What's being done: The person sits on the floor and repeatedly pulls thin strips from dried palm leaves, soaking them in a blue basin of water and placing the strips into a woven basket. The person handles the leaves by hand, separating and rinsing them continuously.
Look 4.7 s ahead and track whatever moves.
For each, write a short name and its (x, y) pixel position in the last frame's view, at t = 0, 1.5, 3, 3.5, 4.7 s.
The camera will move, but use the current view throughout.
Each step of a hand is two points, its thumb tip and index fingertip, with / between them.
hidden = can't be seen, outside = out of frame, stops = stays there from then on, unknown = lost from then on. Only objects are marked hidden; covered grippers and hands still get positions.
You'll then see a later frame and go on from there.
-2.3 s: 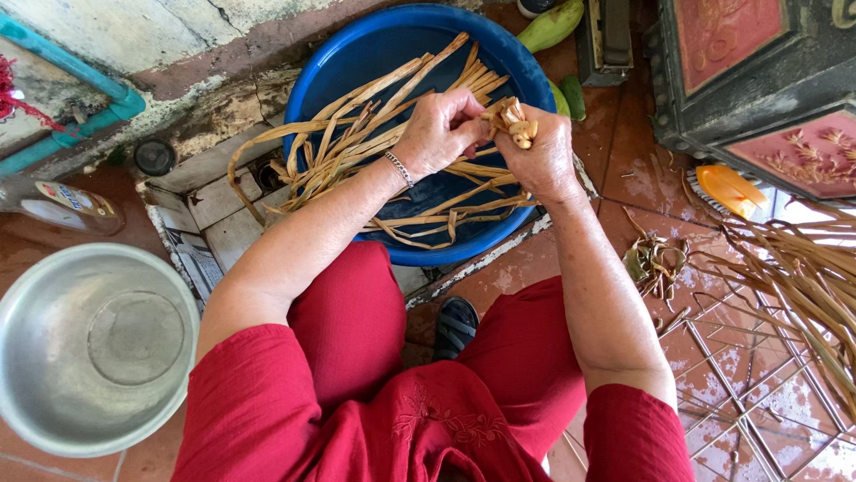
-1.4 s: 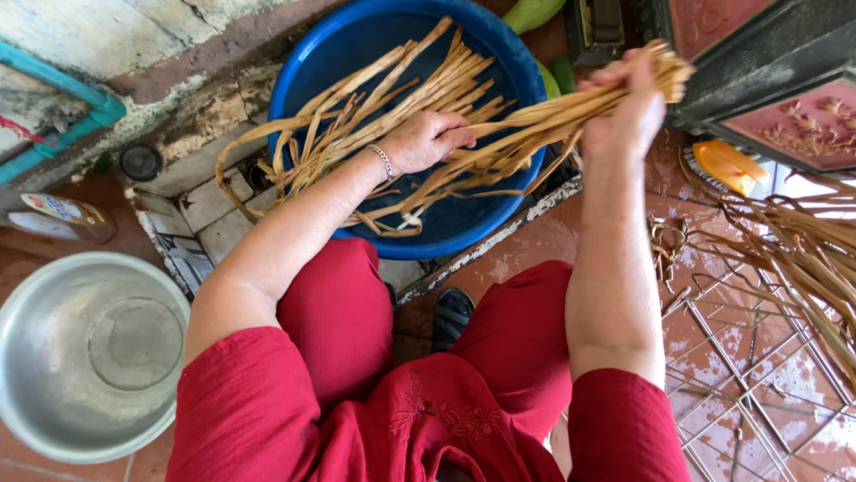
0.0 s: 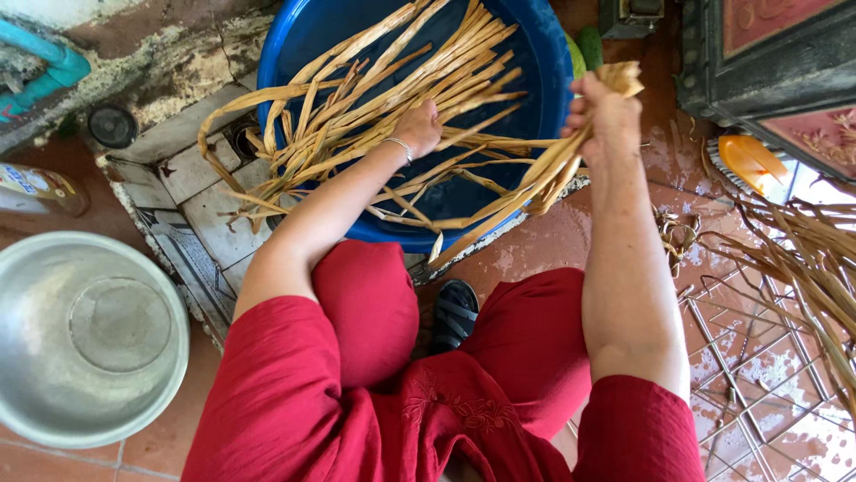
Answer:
bundle of dried palm strips: (555, 161) (519, 95) (562, 149) (561, 146) (618, 127)
left hand: (436, 125)/(433, 122) (521, 51)/(514, 64) (434, 140)/(431, 138) (487, 107)/(484, 110) (463, 132)/(460, 148)
right hand: (583, 77)/(577, 87) (530, 17)/(519, 12) (597, 78)/(603, 75) (586, 72)/(583, 73) (793, 88)/(777, 82)

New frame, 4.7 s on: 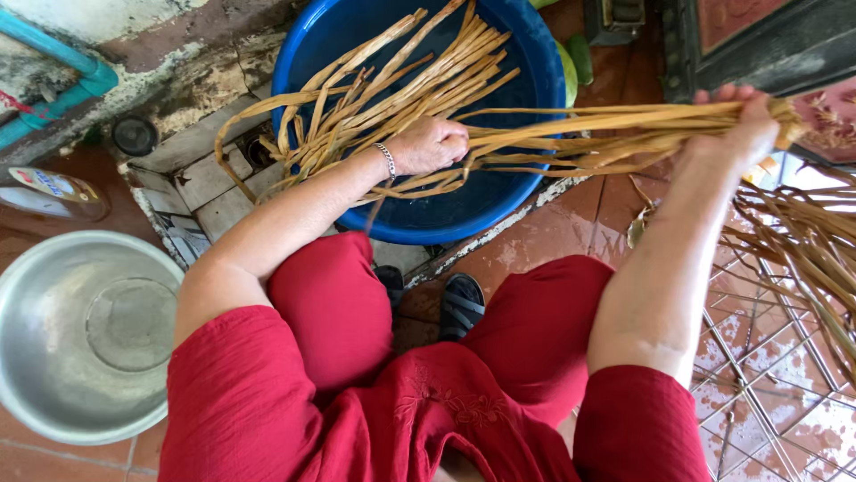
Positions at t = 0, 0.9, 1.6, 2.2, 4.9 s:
bundle of dried palm strips: (609, 137) (611, 166) (563, 121) (558, 108) (628, 93)
loose heap of dried palm leaves: (381, 100) (381, 100) (381, 100) (381, 100) (318, 93)
left hand: (464, 142)/(461, 158) (457, 143)/(471, 120) (515, 95)/(510, 106) (563, 57)/(554, 78) (409, 109)/(411, 59)
right hand: (771, 99)/(755, 93) (722, 72)/(704, 93) (597, 38)/(598, 26) (614, 12)/(620, 7) (739, 57)/(734, 67)

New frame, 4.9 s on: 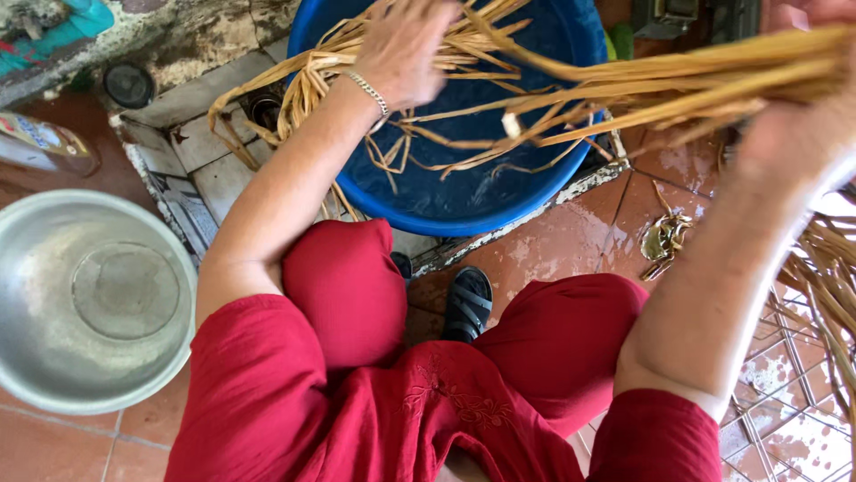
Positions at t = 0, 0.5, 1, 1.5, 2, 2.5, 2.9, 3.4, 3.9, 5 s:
bundle of dried palm strips: (682, 83) (612, 43) (555, 67) (440, 111) (529, 81) (553, 60) (634, 56) (636, 175) (822, 357) (850, 439)
loose heap of dried palm leaves: (341, 60) (355, 39) stops
left hand: (437, 84)/(445, 27) (567, 111)/(584, 81) (461, 99)/(448, 74) (408, 164)/(416, 145) (412, 150)/(414, 112) (448, 119)/(440, 110) outside (496, 68)/(498, 57) (814, 229)/outside (539, 150)/(544, 133)
right hand: (820, 51)/(810, 62) outside/(792, 2) unknown

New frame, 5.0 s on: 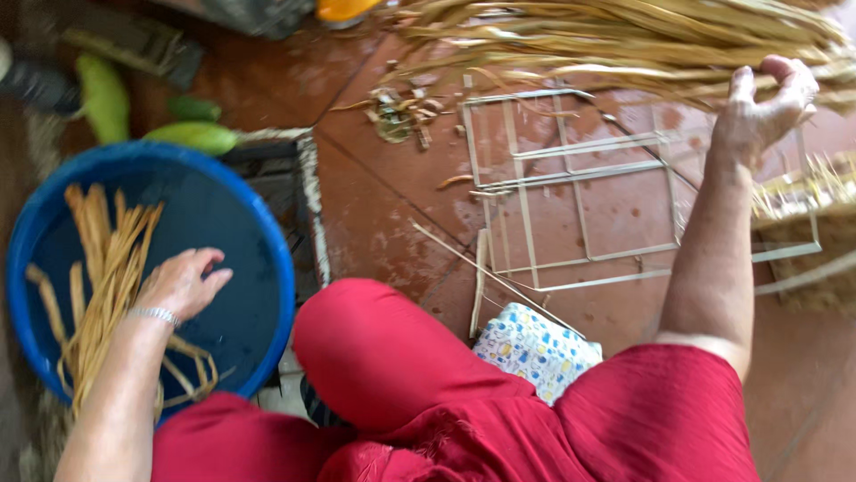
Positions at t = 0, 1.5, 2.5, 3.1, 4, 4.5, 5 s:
bundle of dried palm strips: hidden (213, 299) (216, 241) (243, 213) (250, 269) (233, 306) (219, 296)
loose heap of dried palm leaves: (107, 288) (108, 378) (106, 364) stops
left hand: (227, 275)/(218, 258) (209, 317)/(192, 304) (202, 279)/(220, 285) (215, 307)/(227, 314) (225, 342)/(224, 345) (173, 283)/(187, 280) (189, 290)/(205, 293)
right hand: (739, 75)/(763, 68) (219, 273)/(233, 278) (203, 158)/(194, 171) (256, 48)/(245, 57) (227, 202)/(228, 211) (159, 281)/(157, 284) (156, 234)/(160, 254)

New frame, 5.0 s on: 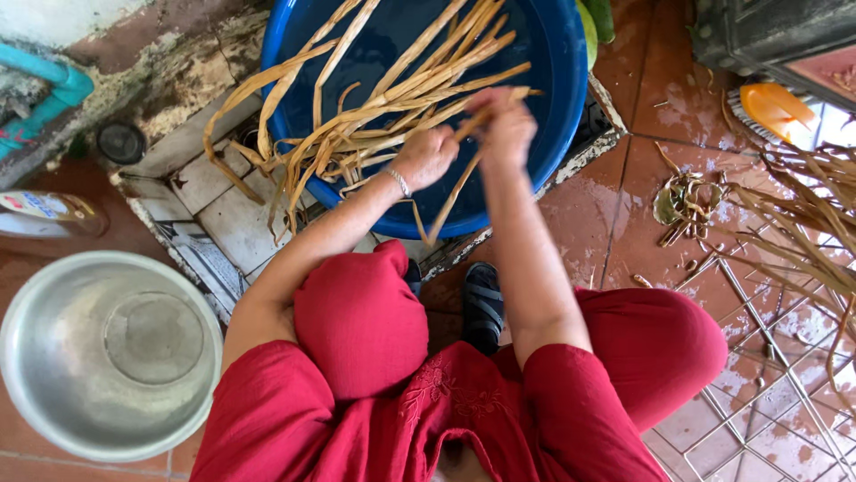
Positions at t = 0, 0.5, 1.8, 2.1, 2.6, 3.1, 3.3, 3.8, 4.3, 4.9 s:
bundle of dried palm strips: (461, 167) (541, 114) (440, 127) (476, 132) (509, 115) (504, 104) (517, 118) (521, 141) (537, 145) (522, 143)
left hand: (455, 138)/(452, 150) (432, 160)/(428, 168) (422, 57)/(422, 61) (493, 65)/(488, 83) (482, 120)/(477, 141) (463, 114)/(463, 135) (452, 100)/(449, 120) (440, 95)/(437, 79) (453, 81)/(450, 85) (455, 71)/(451, 69)
right hand: (506, 88)/(487, 100) (776, 36)/(749, 31) (454, 46)/(445, 43) (518, 37)/(503, 39) (582, 49)/(569, 55) (586, 27)/(584, 29) (552, 9)/outside (495, 89)/(491, 88) (505, 80)/(501, 89) (493, 73)/(502, 76)

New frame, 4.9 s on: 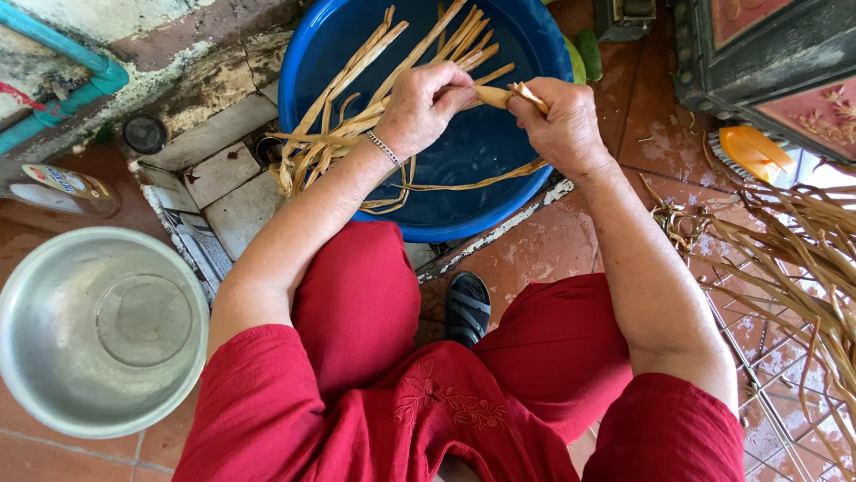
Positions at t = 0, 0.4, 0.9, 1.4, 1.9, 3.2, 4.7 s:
bundle of dried palm strips: (532, 163) (523, 165) (506, 169) (531, 154) (545, 104) (517, 154) (601, 79)
left hand: (475, 95)/(472, 93) (488, 121)/(491, 98) (481, 102)/(480, 100) (469, 82)/(472, 70) (474, 141)/(484, 125) (396, 63)/(399, 62) (577, 90)/(563, 116)
right hand: (510, 99)/(518, 102) (501, 98)/(506, 102) (486, 101)/(490, 102) (557, 45)/(529, 69) (615, 15)/(593, 9) (520, 66)/(509, 77) (696, 11)/(682, 10)

